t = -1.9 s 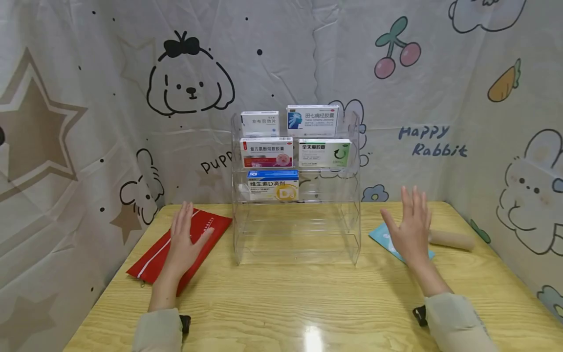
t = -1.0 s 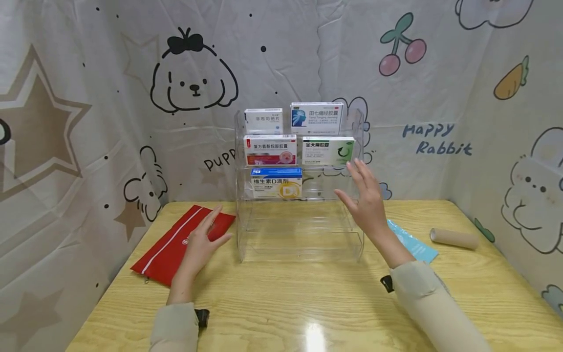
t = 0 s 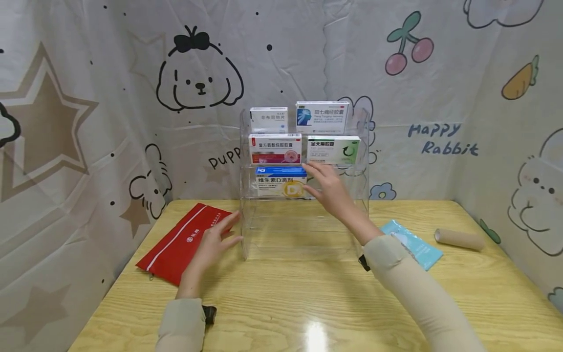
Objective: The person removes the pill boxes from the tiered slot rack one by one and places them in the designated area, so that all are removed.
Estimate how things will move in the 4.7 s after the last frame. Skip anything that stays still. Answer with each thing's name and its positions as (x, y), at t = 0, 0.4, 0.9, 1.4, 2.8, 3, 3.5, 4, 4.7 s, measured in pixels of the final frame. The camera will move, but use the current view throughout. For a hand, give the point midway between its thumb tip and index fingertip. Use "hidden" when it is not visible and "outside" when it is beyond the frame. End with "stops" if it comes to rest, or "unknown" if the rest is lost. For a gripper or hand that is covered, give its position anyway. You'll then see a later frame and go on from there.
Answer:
blue, white and orange vitamin D box: (281, 182) (282, 182) (281, 182) (281, 182) (282, 172) (281, 179) (278, 203) (273, 236) (270, 266)
right hand: (302, 176) (298, 177) (299, 176) (299, 176) (303, 172) (303, 178) (300, 201) (295, 231) (291, 255)

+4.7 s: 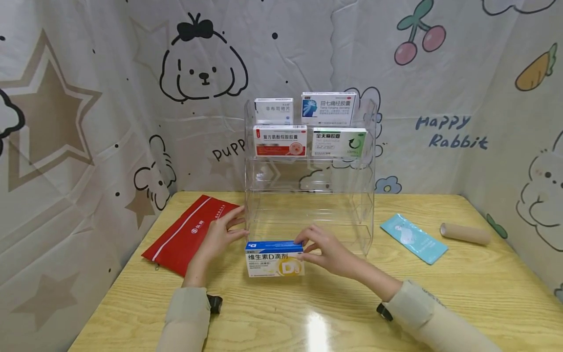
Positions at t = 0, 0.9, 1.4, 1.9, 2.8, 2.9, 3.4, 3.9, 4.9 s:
blue, white and orange vitamin D box: (274, 259) (272, 271) stops
right hand: (295, 249) (293, 259) (292, 259) (291, 259) (291, 259) (291, 259) (292, 250) (302, 218) (349, 139)

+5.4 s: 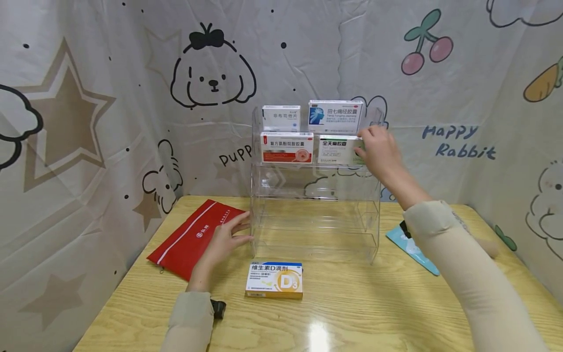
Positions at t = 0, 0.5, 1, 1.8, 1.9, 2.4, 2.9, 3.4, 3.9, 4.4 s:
green and white pill box: (345, 151) (345, 151) (343, 150) (344, 136) (345, 135) (343, 125) (345, 149) (345, 186) (348, 220) (348, 257)
right hand: (355, 144) (355, 145) (353, 144) (358, 133) (359, 131) (363, 125) (365, 148) (364, 183) (365, 216) (362, 247)

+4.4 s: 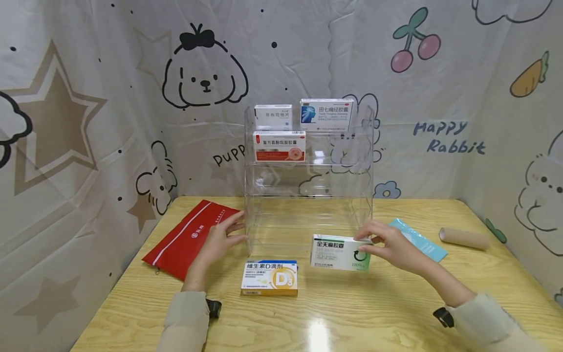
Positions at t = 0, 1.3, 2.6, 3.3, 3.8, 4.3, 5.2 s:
green and white pill box: (341, 253) (341, 279) (340, 283) stops
right hand: (355, 243) (351, 265) (346, 268) (348, 259) (339, 231) (327, 191) (304, 143)

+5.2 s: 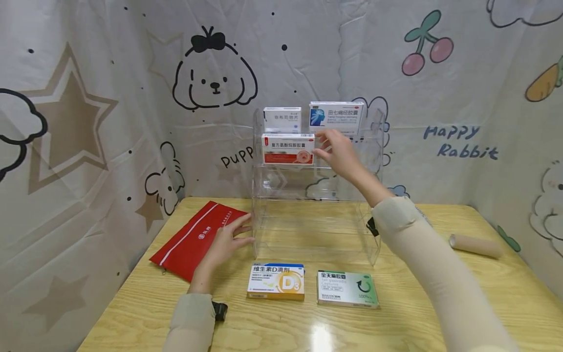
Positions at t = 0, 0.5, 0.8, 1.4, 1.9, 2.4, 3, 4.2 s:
red and white pill box: (288, 150) (288, 150) (287, 150) (285, 151) (289, 146) (297, 140) (297, 145) (286, 232)
right hand: (313, 145) (307, 143) (307, 144) (306, 144) (311, 141) (319, 137) (322, 143) (315, 225)

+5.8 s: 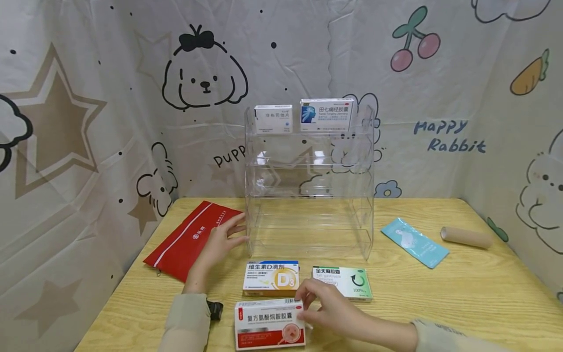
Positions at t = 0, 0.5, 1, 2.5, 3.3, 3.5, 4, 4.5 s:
right hand: (295, 306) (295, 304) (295, 305) (299, 283) (326, 184) (334, 161) (347, 124) (349, 108)

